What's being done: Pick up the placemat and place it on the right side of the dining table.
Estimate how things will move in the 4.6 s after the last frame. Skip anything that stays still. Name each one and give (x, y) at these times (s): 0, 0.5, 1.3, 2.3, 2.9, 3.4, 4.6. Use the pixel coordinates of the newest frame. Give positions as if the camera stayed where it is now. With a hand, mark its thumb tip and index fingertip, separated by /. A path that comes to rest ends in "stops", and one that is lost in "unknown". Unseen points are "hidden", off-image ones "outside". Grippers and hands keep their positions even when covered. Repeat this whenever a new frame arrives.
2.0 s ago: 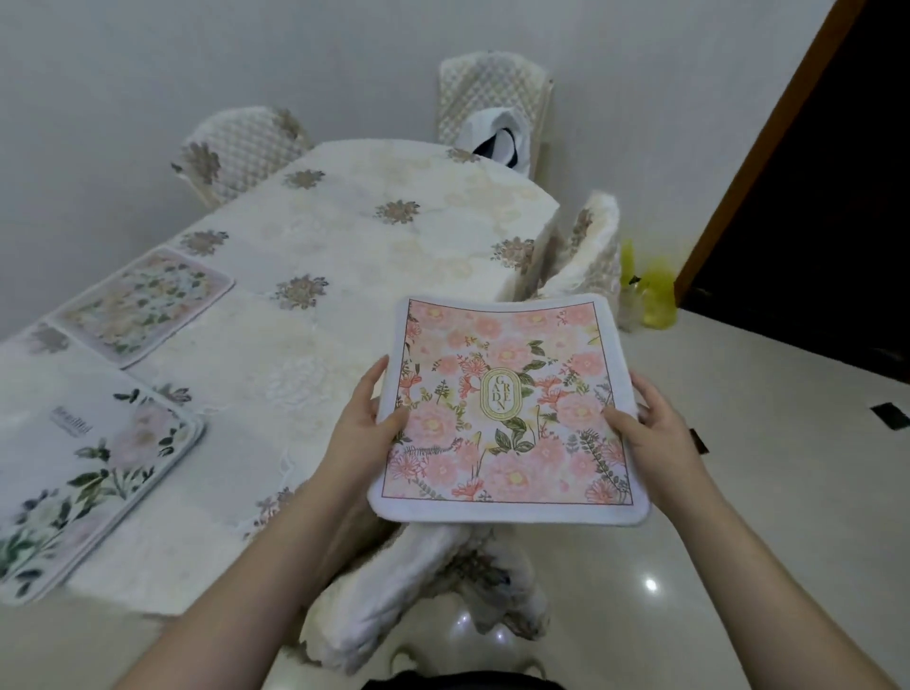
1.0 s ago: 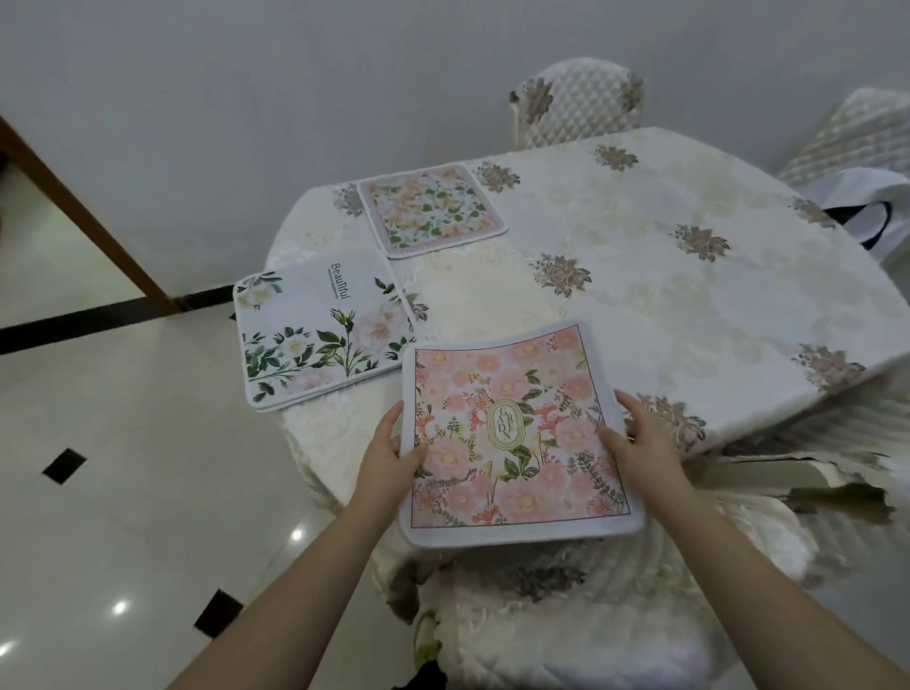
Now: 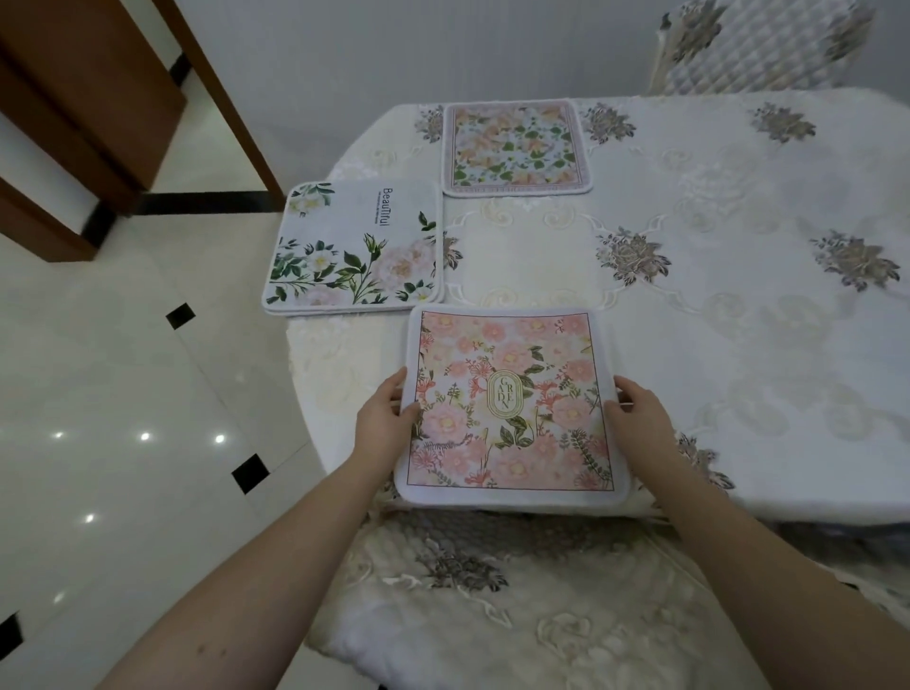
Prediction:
pink floral placemat: (508, 400) (505, 403) (503, 430) (502, 417) (498, 400) (499, 401) (508, 359)
left hand: (415, 404)/(401, 367) (418, 397)/(411, 377) (489, 344)/(484, 314) (442, 358)/(425, 321) (498, 400)/(494, 359) (477, 438)/(471, 394) (417, 483)/(415, 433)
right hand: (609, 398)/(599, 380) (610, 400)/(608, 390) (498, 343)/(503, 312) (554, 343)/(575, 310) (500, 400)/(512, 362) (528, 430)/(538, 391) (578, 473)/(591, 426)

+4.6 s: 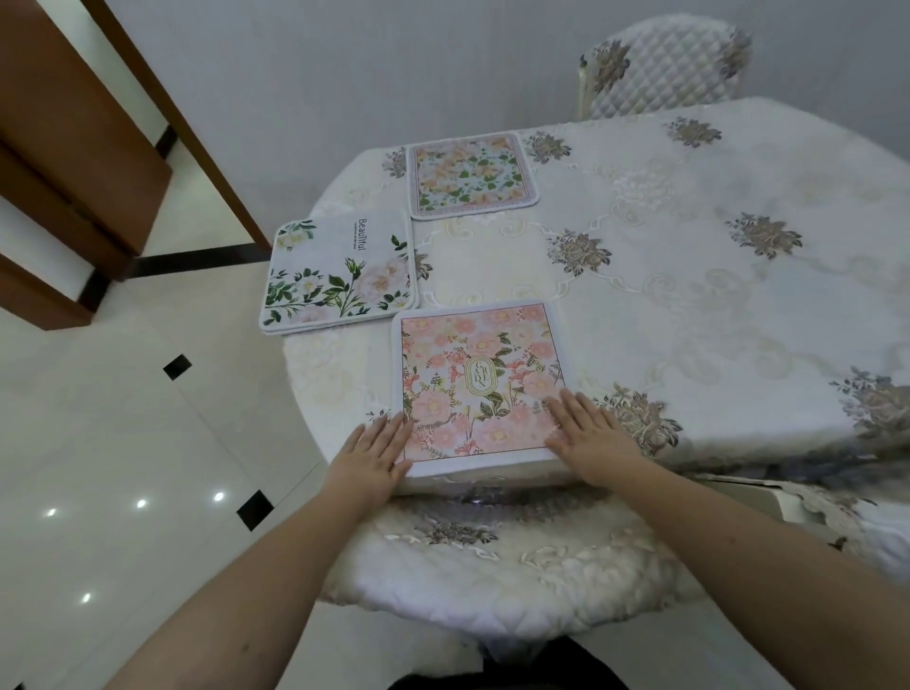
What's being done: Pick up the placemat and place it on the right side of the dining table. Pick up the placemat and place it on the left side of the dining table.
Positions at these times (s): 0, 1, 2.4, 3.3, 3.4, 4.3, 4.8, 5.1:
left hand: (408, 456)/(403, 416) (128, 624)/(131, 539) outside outside (15, 311)/(15, 281) (156, 195)/(170, 175) (229, 212)/(252, 196) (281, 219)/(306, 203)
right hand: (547, 433)/(556, 394) (228, 573)/(262, 499) outside (39, 329)/(49, 294) (76, 303)/(87, 271) (192, 223)/(210, 201) (247, 233)/(275, 214) (297, 249)/(327, 237)

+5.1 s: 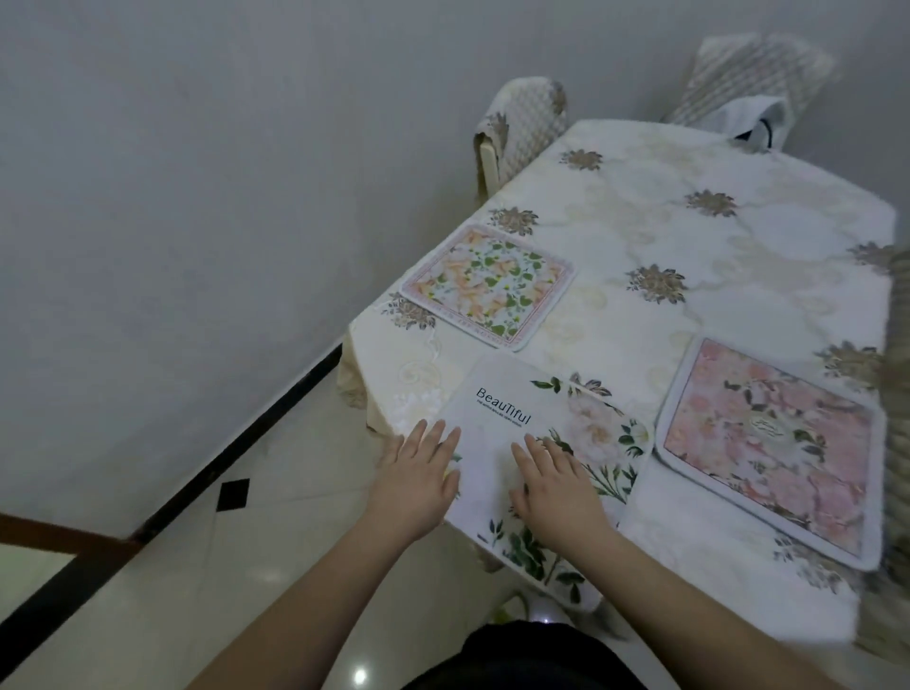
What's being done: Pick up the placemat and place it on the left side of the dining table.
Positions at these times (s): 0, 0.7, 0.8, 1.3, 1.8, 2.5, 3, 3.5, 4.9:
white floral placemat with 'Beautiful' text: (529, 469) (529, 469) (529, 469) (529, 469) (529, 469) (528, 459) (525, 460) (534, 455) outside
left hand: (454, 465)/(453, 422) (499, 448)/(510, 410) (496, 453)/(509, 412) (481, 461)/(500, 415) (478, 455)/(480, 403) (466, 426)/(490, 389) (463, 411)/(472, 369) (474, 394)/(490, 353) outside
right hand: (515, 480)/(518, 437) (549, 472)/(563, 436) (551, 473)/(572, 439) (537, 489)/(578, 459) (543, 499)/(598, 473) (552, 491)/(611, 476) (583, 500)/(632, 481) (598, 510)/(648, 481) outside

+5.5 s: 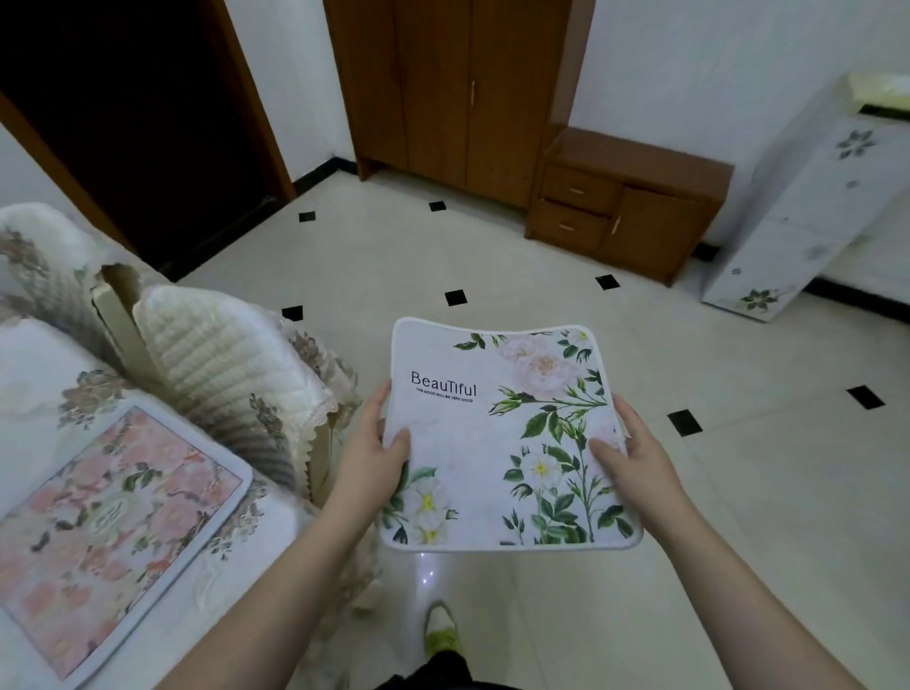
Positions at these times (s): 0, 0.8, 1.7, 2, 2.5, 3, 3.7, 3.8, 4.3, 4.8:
white floral placemat with 'Beautiful' text: (505, 437) (471, 266) (396, 112) (327, 81) (263, 45) (215, 20) (54, 41) (38, 46) outside outside
left hand: (404, 431)/(387, 380) (390, 261)/(380, 224) (322, 109)/(306, 85) (245, 78)/(229, 51) (183, 45)/(164, 21) (144, 21)/outside outside outside outside outside
right hand: (593, 442)/(606, 392) (549, 257)/(556, 221) (459, 94)/(454, 60) (388, 55)/(382, 32) (315, 16)/outside outside (93, 12)/outside (78, 17)/outside (30, 29)/(11, 8) outside

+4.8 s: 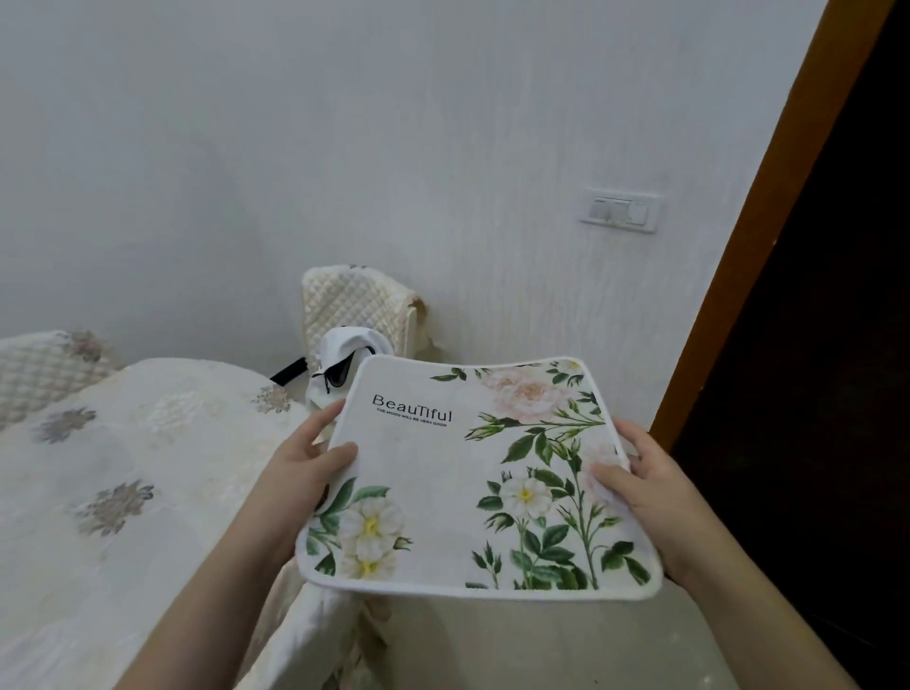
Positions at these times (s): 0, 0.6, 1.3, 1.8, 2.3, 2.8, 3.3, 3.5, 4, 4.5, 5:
white floral placemat with 'Beautiful' text: (476, 471) (356, 390) (330, 376) (299, 416) (225, 498) (133, 594) (123, 620) (126, 612) (106, 614) (112, 616) (117, 609)
left hand: (357, 447)/(356, 403) (263, 396)/(258, 363) (254, 399)/(249, 392) (222, 457)/(214, 446) (113, 563)/(111, 552) outside outside outside (173, 585)/(137, 617) (207, 566)/(162, 601) (205, 585)/(153, 640)
right hand: (588, 463)/(598, 419) (431, 369)/(440, 336) (383, 355)/(377, 325) (352, 387)/(344, 369) (281, 452)/(271, 451) (209, 529)/(198, 535) (203, 544)/(199, 550) (201, 540)/(211, 542) (184, 559)/(152, 573) (171, 548)/(133, 559) (167, 544)/(124, 550)

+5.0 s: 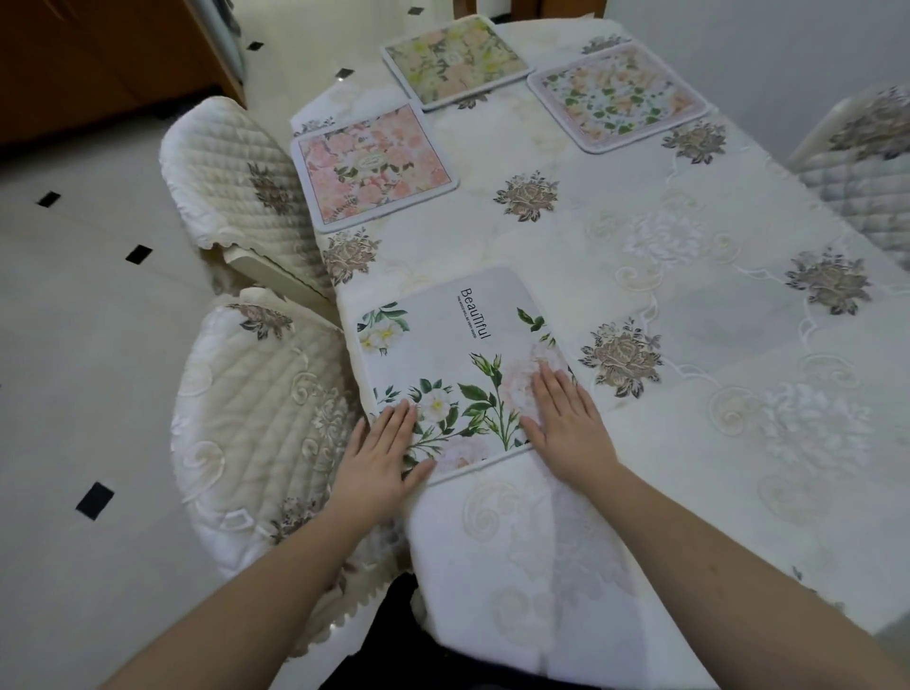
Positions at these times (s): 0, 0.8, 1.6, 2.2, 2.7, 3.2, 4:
white floral placemat with 'Beautiful' text: (458, 373) (451, 366) (438, 344) (439, 338) (451, 344) (448, 338) (444, 365)
left hand: (430, 455)/(411, 403) (454, 463)/(438, 407) (420, 317)/(415, 289) (419, 320)/(415, 290) (411, 325)/(405, 293) (437, 381)/(426, 355) (405, 426)/(387, 384)
right hand: (523, 415)/(542, 372) (490, 455)/(510, 383) (428, 318)/(429, 289) (441, 307)/(452, 278) (524, 313)/(543, 287) (451, 376)/(461, 348) (537, 398)/(547, 362)

